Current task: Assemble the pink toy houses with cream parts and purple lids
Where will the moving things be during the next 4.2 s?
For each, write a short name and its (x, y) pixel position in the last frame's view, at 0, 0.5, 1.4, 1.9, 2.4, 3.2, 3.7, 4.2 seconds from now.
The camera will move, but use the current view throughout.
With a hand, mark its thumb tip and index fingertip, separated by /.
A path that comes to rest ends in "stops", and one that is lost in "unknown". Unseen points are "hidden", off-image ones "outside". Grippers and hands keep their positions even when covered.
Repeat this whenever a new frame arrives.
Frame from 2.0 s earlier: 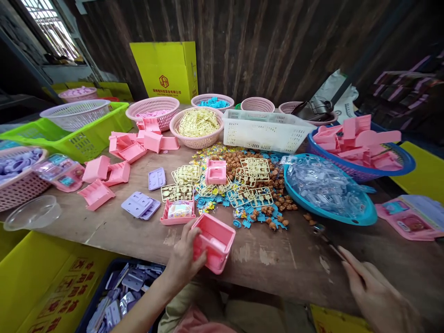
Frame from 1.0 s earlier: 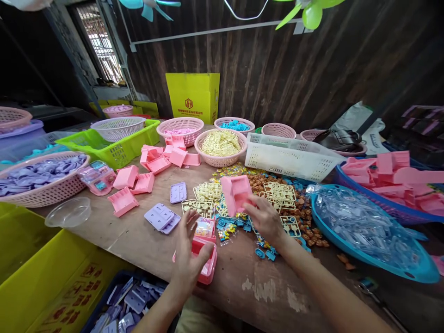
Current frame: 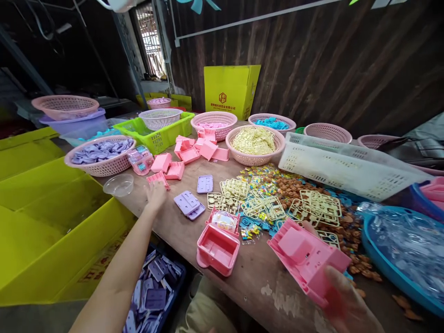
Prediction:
large pink house half: (309, 260) (376, 317) (326, 310) (337, 316) (327, 313) (327, 314) (325, 310) (334, 312)
shallow pink house half: (157, 181) (259, 231) (297, 287) (296, 287) (296, 288) (298, 293) (303, 295) (304, 297)
left hand: (166, 188)/(165, 184) (242, 246)/(249, 250) outside/(300, 259) (303, 299)/(289, 244) (308, 298)/(295, 249) (310, 305)/(294, 250) (315, 307)/(300, 253) (324, 304)/(296, 248)
right hand: (326, 257)/(304, 227) outside/(355, 267) (336, 329)/(322, 270) outside/(322, 273) (325, 329)/(327, 269) (320, 327)/(326, 269) (320, 322)/(324, 267) (330, 320)/(308, 266)

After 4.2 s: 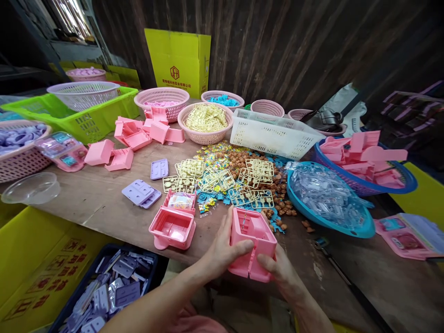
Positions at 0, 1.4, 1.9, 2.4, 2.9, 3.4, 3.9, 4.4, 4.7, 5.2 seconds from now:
small black-handled hammer: (350, 284) (350, 284) (350, 284) (350, 284) (350, 284) (350, 284) (337, 285) (301, 278) (298, 278) (296, 282)
large pink house half: (262, 245) (263, 241) (262, 242) (257, 229) (253, 248) (245, 244) (234, 236) (232, 236) stops
shallow pink house half: (241, 242) (243, 238) (244, 239) (242, 224) (253, 225) (244, 230) (231, 248) (230, 252) stops
right hand: (257, 252)/(249, 219) (260, 240)/(250, 215) (259, 239)/(250, 218) (245, 234)/(268, 211) (276, 241)/(262, 206) (274, 243)/(266, 220) (323, 271)/(316, 270) (284, 260)/(269, 257) (284, 262)/(269, 248) (282, 273)/(264, 254)

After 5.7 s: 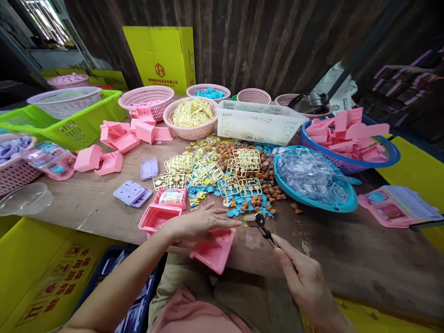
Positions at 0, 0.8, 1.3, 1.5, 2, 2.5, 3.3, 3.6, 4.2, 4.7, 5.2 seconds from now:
pink toy house: (158, 219) (158, 219) (158, 219) (158, 219) (158, 219) (158, 219) (158, 219) (158, 219) (158, 219) (158, 219) (181, 229)
small black-handled hammer: (286, 259) (265, 251) (301, 239) (333, 251) (344, 268) (344, 268) (342, 267) (306, 265) (317, 258) (335, 251) (342, 256)
large pink house half: (214, 245) (216, 228) (225, 226) (227, 232) (230, 219) (224, 224) (227, 226) (231, 229) (229, 228) (243, 241) (234, 239)
shallow pink house half: (210, 259) (218, 239) (227, 243) (229, 248) (240, 228) (229, 234) (226, 239) (231, 244) (228, 243) (248, 233) (239, 228)
left hand: (217, 236)/(240, 220) (208, 249)/(216, 207) (215, 251)/(210, 204) (218, 258)/(211, 209) (218, 214)/(229, 218) (207, 218)/(230, 227) (225, 212)/(220, 220) (228, 221)/(221, 204) (226, 230)/(223, 219) (234, 255)/(238, 230) (184, 238)/(186, 208)
right hand: (276, 250)/(264, 236) (258, 246)/(247, 232) (292, 231)/(285, 224) (324, 242)/(322, 238) (267, 245)/(285, 223) (220, 238)/(237, 207) (333, 256)/(333, 254) (297, 256)/(287, 247) (309, 252)/(303, 234) (318, 243)/(321, 227) (239, 249)/(232, 214)

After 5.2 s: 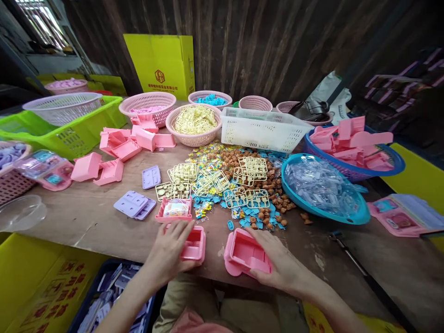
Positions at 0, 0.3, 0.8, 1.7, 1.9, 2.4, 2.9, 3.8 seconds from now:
pink toy house: (189, 245) (213, 244) (215, 241) (209, 244) stops
large pink house half: (246, 255) (250, 247) (254, 248) stops
shallow pink house half: (250, 242) (252, 235) stops
cream plastic parts frame: (257, 198) (257, 198) (257, 198) (260, 192) (269, 182) (244, 171) (230, 175) (217, 180)
cream plastic parts frame: (214, 182) (214, 182) (214, 182) (214, 181) (216, 180) (218, 181) (204, 181) (206, 181)
left hand: (192, 254)/(193, 221) (227, 264)/(222, 224) (232, 261)/(230, 216) (227, 203)/(231, 191) (218, 192)/(220, 183) (215, 177)/(217, 175) (206, 193)/(201, 188) (197, 180)/(203, 180)
right hand: (253, 266)/(243, 227) (256, 259)/(241, 224) (266, 214)/(264, 216) (263, 191)/(262, 193) (270, 179)/(271, 183) (248, 166)/(246, 166) (233, 174)/(235, 177) (225, 186)/(220, 188)

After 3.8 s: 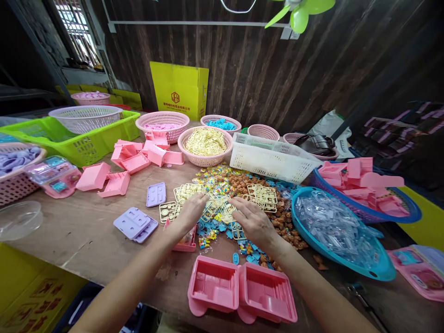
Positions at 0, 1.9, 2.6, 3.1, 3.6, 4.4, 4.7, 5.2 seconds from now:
cream plastic parts frame: (228, 209) (237, 215) (247, 220) (232, 252) (221, 242) (231, 233) (233, 241) (273, 265)
cream plastic parts frame: (213, 205) (230, 213) (244, 222) (230, 254) (218, 244) (228, 234) (230, 242) (266, 265)
left hand: (204, 204)/(210, 204) (229, 211)/(225, 217) (213, 234)/(208, 230) (215, 236)/(216, 238) (191, 221)/(192, 216) (184, 225)/(178, 226) (201, 220)/(198, 224) (247, 250)/(248, 238)

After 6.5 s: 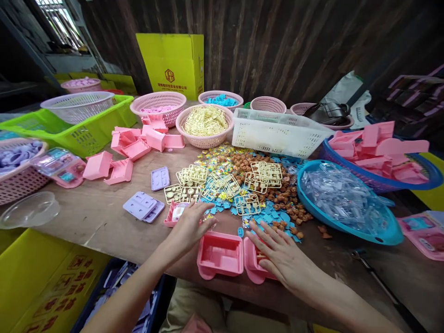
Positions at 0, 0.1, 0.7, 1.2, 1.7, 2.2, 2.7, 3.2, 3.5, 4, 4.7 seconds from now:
small cream plastic parts frame: (247, 204) (247, 204) (247, 201) (228, 198) (232, 207) (207, 191) (233, 206) (219, 217) (225, 211) (223, 220) (224, 229)
cream frame with round pieces: (190, 193) (190, 193) (190, 193) (190, 193) (192, 193) (201, 190) (230, 208) (217, 220) (223, 214) (222, 223) (222, 232)
left hand: (212, 217)/(214, 206) (206, 206)/(208, 198) (212, 193)/(211, 190) (186, 182)/(185, 181) (188, 194)/(182, 194) (194, 189)/(194, 190) (209, 220)/(212, 218) (218, 211)/(218, 214) (186, 208)/(188, 201) (184, 211)/(188, 206) (182, 200)/(179, 206)
right hand: (260, 257)/(245, 235) (260, 246)/(247, 223) (244, 203)/(245, 207) (237, 200)/(228, 195) (238, 205)/(233, 208) (213, 194)/(209, 189) (239, 205)/(235, 207) (229, 217)/(214, 213) (234, 212)/(224, 213) (236, 220)/(224, 222) (228, 228)/(221, 230)

